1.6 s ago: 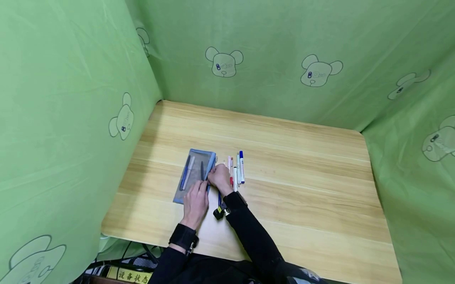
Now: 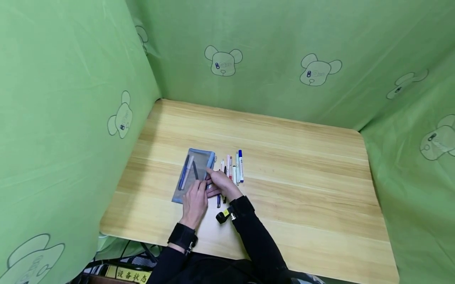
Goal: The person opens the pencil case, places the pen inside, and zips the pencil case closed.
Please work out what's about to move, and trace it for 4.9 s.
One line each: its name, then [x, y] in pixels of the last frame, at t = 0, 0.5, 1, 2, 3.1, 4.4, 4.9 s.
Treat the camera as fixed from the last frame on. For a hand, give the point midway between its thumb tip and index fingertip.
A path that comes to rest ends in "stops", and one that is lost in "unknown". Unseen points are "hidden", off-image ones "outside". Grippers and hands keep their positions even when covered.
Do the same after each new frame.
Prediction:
right hand: [207, 174] [204, 171] [203, 166] [200, 167] [222, 165] [244, 163] [246, 164]

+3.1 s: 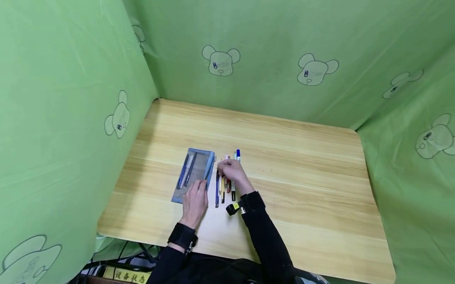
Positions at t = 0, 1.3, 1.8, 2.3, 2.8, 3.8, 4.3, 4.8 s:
white marker with blue cap: [239, 162] [241, 165] [242, 164] [244, 163] [234, 160] [216, 167] [211, 172] [208, 173]
right hand: [220, 165] [242, 163] [244, 164] [246, 162] [237, 158] [221, 163] [216, 168] [212, 171]

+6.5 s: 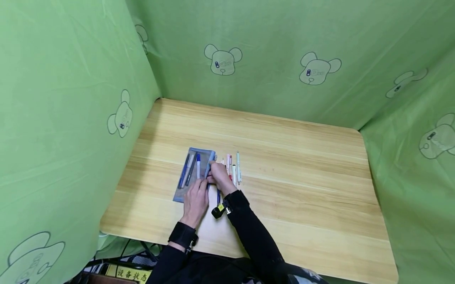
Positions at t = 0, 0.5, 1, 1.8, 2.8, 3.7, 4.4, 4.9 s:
pale green pen: [239, 168] [239, 168] [239, 168] [239, 168] [239, 164] [235, 164] [220, 169] [214, 173]
right hand: [209, 166] [206, 163] [204, 165] [219, 165] [241, 165] [237, 166] [224, 173] [215, 174]

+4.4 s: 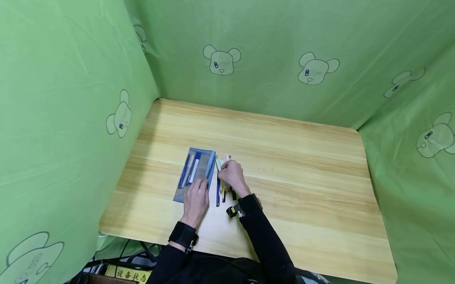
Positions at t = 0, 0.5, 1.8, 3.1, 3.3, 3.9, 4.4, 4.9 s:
pale green pen: [220, 169] [214, 173] [208, 173] [199, 172] [197, 171] stops
right hand: [223, 173] [215, 174] [213, 173] [208, 171] [206, 169] [206, 166] stops

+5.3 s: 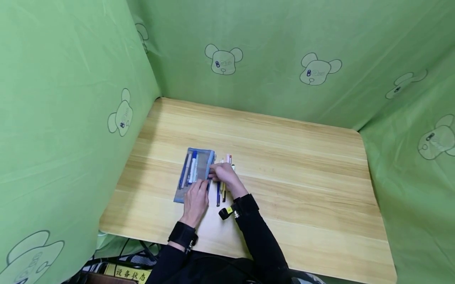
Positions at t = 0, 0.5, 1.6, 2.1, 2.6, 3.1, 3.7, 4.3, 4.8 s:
white marker with black cap: [233, 168] [233, 168] [237, 182] [233, 178] [222, 178] [215, 179] [209, 176] [204, 175] [200, 174]
right hand: [211, 166] [229, 166] [238, 177] [234, 173] [224, 173] [216, 172] [213, 171] [212, 171] [209, 169]

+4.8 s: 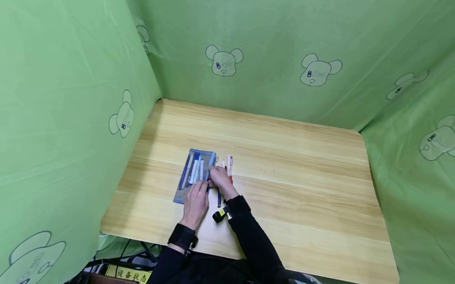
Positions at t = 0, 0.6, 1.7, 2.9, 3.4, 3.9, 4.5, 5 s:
red and white pen: [231, 173] [231, 173] [231, 173] [231, 173] [231, 173] [234, 174] [238, 181] [241, 190]
right hand: [210, 170] [205, 171] [205, 167] [218, 165] [230, 166] [233, 171] [242, 178] [252, 188]

